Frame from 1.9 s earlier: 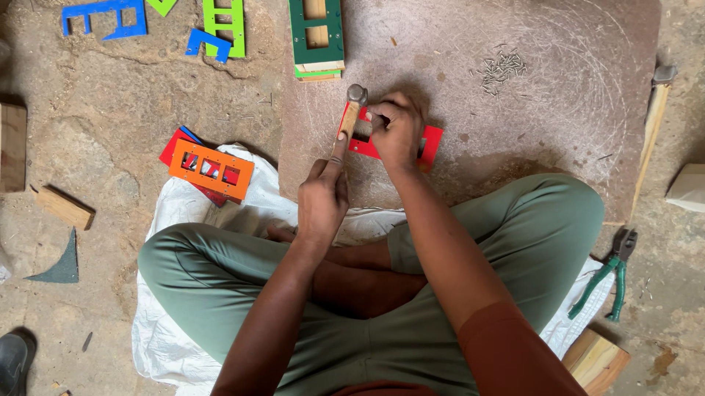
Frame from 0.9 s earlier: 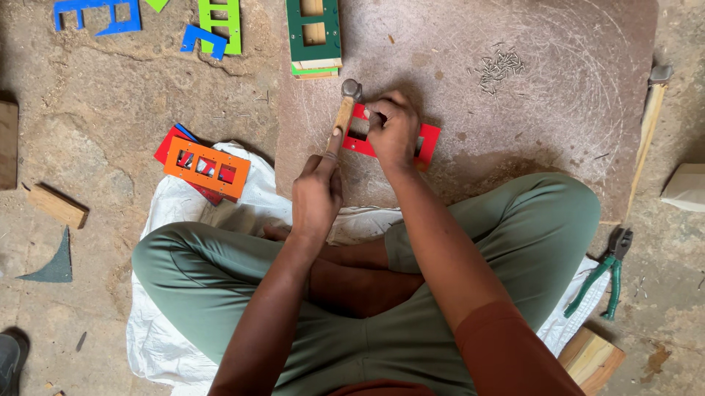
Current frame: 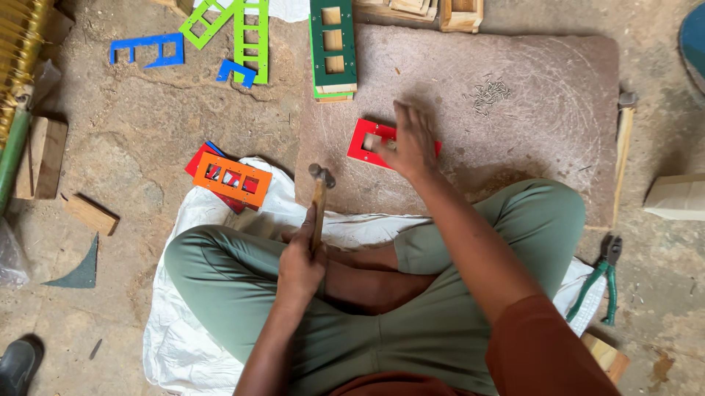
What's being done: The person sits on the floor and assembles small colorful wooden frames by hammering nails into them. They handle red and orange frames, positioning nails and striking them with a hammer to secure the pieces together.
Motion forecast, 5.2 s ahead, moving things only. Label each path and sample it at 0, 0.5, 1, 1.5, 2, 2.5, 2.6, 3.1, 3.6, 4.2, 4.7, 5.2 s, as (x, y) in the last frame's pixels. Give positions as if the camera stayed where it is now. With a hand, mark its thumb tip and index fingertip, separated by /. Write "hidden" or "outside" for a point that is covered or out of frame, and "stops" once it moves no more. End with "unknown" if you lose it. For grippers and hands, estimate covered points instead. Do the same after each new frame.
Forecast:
ball-peen hammer with wooden handle: (318, 209) (322, 200) (353, 128) (355, 129) (359, 130) (331, 158) (338, 149) (353, 147) (322, 200) (317, 226) (315, 228) (311, 229)
wooden frame with red faceplate: (392, 147) (388, 143) (394, 140) (395, 140) (397, 139) (390, 141) (389, 142) (386, 144) (363, 144) stops
left hand: (321, 244)/(309, 204) (327, 239)/(310, 200) (354, 174)/(348, 135) (354, 173)/(351, 137) (356, 175)/(356, 140) (333, 202)/(326, 168) (340, 195)/(337, 163) (345, 185)/(350, 151) (322, 242)/(311, 206) (324, 244)/(312, 217) stops
right hand: (372, 145)/(397, 106) (372, 166)/(390, 120) (373, 165)/(391, 118) (375, 164)/(392, 117) (375, 162)/(392, 116) (373, 165)/(391, 118) (373, 167)/(391, 120) (371, 166)/(386, 122) (375, 135)/(387, 102) (457, 96)/(458, 91) (408, 120)/(410, 118) (382, 137)/(380, 133)

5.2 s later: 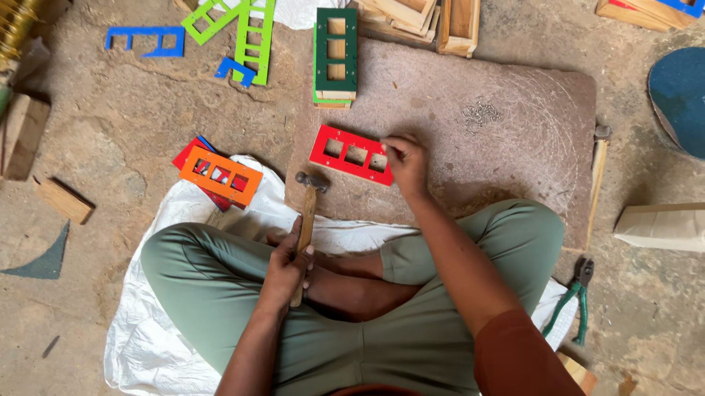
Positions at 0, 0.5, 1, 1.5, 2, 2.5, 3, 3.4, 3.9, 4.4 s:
ball-peen hammer with wooden handle: (305, 231) (307, 230) (345, 191) (369, 168) (369, 165) (366, 165) (361, 177) (378, 153) (371, 148) (370, 142)
wooden frame with red faceplate: (355, 155) (355, 155) (355, 155) (355, 155) (355, 155) (355, 155) (364, 150) (364, 147) stops
left hand: (312, 248)/(301, 219) (314, 248)/(303, 217) (342, 233)/(339, 194) (362, 206)/(368, 172) (359, 205)/(367, 173) (358, 203)/(363, 169) (350, 218)/(357, 183) (365, 201)/(372, 170) (364, 197)/(366, 168) (366, 192)/(369, 163)
right hand: (384, 146)/(383, 142) (387, 147)/(385, 143) (389, 146)/(395, 135) (392, 146)/(397, 139) (394, 145)/(398, 141) (392, 147)/(398, 136) (385, 183)/(401, 138) (384, 181)/(399, 137) stops

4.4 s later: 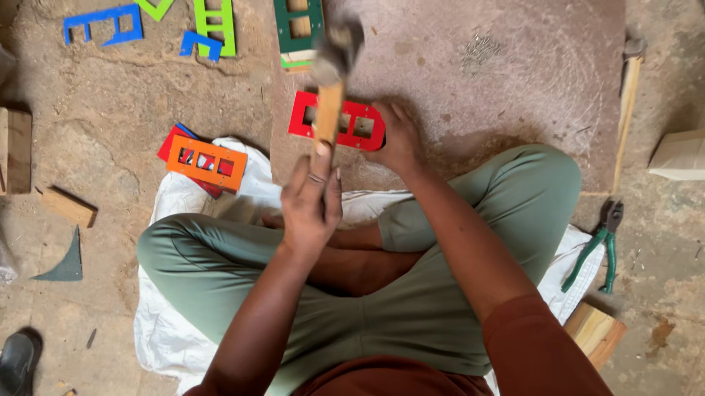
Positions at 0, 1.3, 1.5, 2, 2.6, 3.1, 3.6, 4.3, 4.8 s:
ball-peen hammer with wooden handle: (326, 123) (128, 245) (134, 238) (140, 230) (155, 233) (156, 223) (132, 239) (122, 239) (111, 246)
wooden frame with red faceplate: (337, 121) (299, 50) (282, 18) (292, 1) stops
open wooden box: outside outside outside outside outside outside (369, 151) (375, 120) (375, 120)
left hand: (333, 178)/(325, 147) (174, 266)/(132, 249) (176, 262)/(134, 243) (176, 249)/(142, 232) (193, 256)/(152, 240) (188, 247)/(152, 232) (166, 252)/(124, 235) (159, 253)/(122, 237) (154, 259)/(113, 245)
right hand: (365, 153)/(376, 105) (322, 100)/(347, 56) (296, 66)/(329, 20) (219, 142)/(211, 110) outside (429, 23)/outside (417, 146)/(405, 131) (257, 256)/(262, 249) (207, 261)/(197, 233)

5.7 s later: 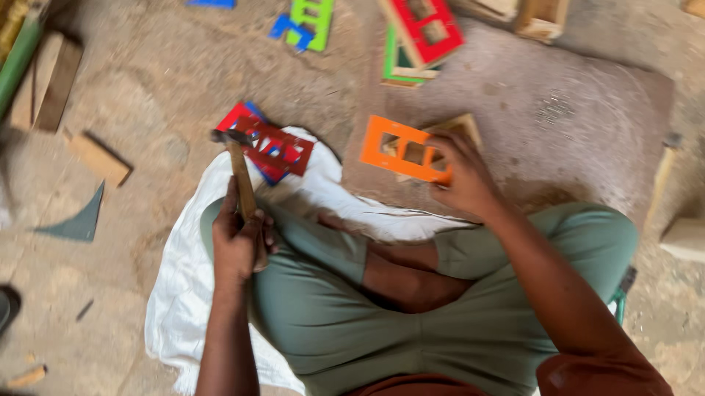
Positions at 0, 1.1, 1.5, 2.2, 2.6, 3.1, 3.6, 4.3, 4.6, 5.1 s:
ball-peen hammer with wooden handle: (243, 192) (384, 208) stops
open wooden box: (446, 141) (430, 163) (430, 162) (430, 166) (429, 162) (423, 163) (423, 164) (433, 173) stops
orange three-window faceplate: (410, 151) (443, 161) (443, 161) (444, 164) (446, 162) (442, 163) (443, 164) (457, 177) (460, 175) (464, 179)
left hand: (259, 214)/(233, 177) (393, 183)/(400, 130) (382, 166)/(395, 131) (393, 175)/(399, 132) (391, 160)/(390, 146) (386, 162)/(387, 158) (388, 162)/(388, 155) (392, 217)/(376, 192) (374, 222)/(357, 193) (311, 129)/(285, 134)
right hand: (433, 184)/(427, 142) (459, 188)/(470, 139) (467, 187)/(485, 140) (470, 186)/(472, 154) (474, 177)/(478, 156) (473, 177)/(464, 164) (471, 174)/(465, 167) (478, 170)/(488, 147) (479, 164)/(485, 143) (482, 155)/(484, 136)

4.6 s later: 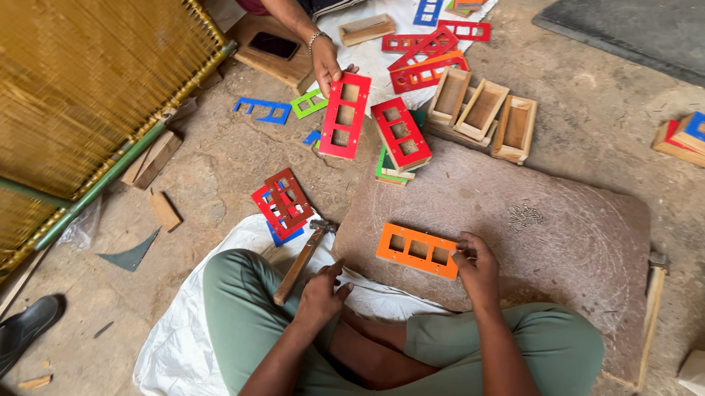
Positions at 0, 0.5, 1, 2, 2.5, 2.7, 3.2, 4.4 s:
orange three-window faceplate: (419, 250) (418, 252) (422, 253) (430, 228) stops
wooden frame with red faceplate: (345, 116) (345, 116) (344, 198) (451, 242) (440, 243) (434, 244) (428, 252) (445, 252)
left hand: (351, 284)/(343, 257) (319, 202)/(304, 205) (315, 214)/(314, 208) (373, 270)/(371, 264) (363, 263)/(364, 260) (378, 278)/(353, 226) (380, 294)/(357, 231) (374, 302)/(352, 235)
right hand: (454, 252)/(461, 235) (455, 243)/(459, 228) (453, 240)/(456, 224) (439, 259)/(460, 217) (425, 284)/(436, 228) (434, 283)/(444, 226) (448, 285)/(461, 220) (458, 292)/(451, 232)

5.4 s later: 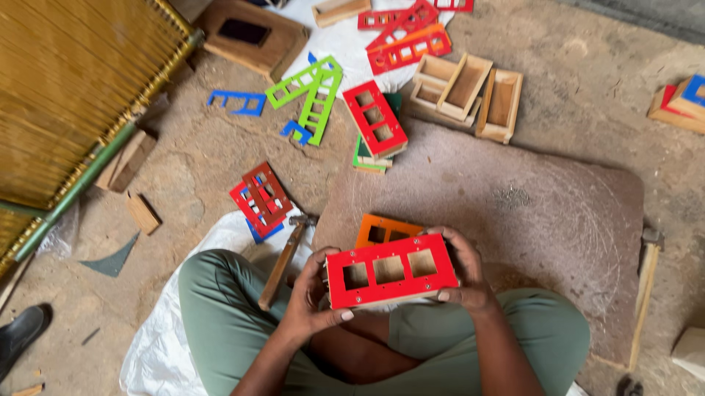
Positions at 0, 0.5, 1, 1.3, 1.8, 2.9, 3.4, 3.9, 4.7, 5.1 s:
wooden frame with red faceplate: (391, 270) (391, 270) (394, 269) (388, 263) (392, 258) (378, 263) (380, 258) (312, 124) (313, 92) (295, 73)
left hand: (351, 317)/(338, 254) (356, 318)/(335, 252) (352, 304)/(339, 251) (351, 300)/(322, 234) (332, 277)/(325, 232) (321, 264)/(332, 243) (319, 234)/(334, 240) (286, 140)/(298, 136) (293, 96)/(295, 104) (278, 84)/(273, 87)
right hand: (443, 294)/(433, 233) (448, 296)/(436, 230) (445, 277)/(442, 240) (454, 257)/(439, 221) (454, 250)/(438, 218) (432, 257)/(422, 240) (434, 237)/(427, 235) (469, 209)/(456, 206) (477, 208)/(470, 205) (479, 206)/(476, 200)

